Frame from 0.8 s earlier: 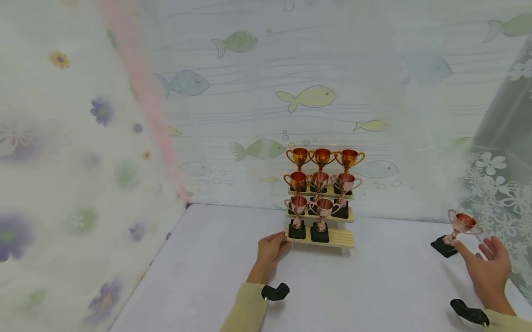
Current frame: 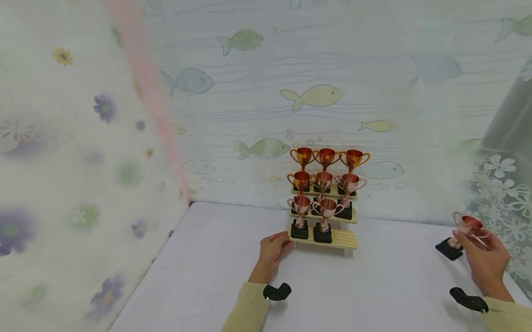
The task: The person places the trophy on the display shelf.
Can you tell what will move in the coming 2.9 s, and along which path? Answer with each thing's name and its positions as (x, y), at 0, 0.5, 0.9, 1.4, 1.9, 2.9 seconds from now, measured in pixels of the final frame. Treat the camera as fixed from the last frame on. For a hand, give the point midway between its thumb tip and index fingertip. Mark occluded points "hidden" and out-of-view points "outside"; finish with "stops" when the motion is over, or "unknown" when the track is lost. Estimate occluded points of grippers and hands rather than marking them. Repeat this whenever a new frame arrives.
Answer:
rose-gold trophy with black base: (459, 238) (459, 238) (452, 240) (424, 239) (392, 231) (352, 226)
right hand: (461, 230) (464, 227) (459, 227) (428, 225) (395, 219) (354, 212)

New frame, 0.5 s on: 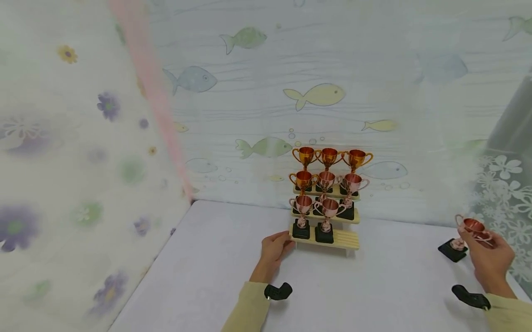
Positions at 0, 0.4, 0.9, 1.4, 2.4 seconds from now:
rose-gold trophy with black base: (462, 240) (456, 242) (427, 241) (394, 232) (354, 226)
right hand: (468, 228) (462, 228) (431, 226) (398, 220) (356, 212)

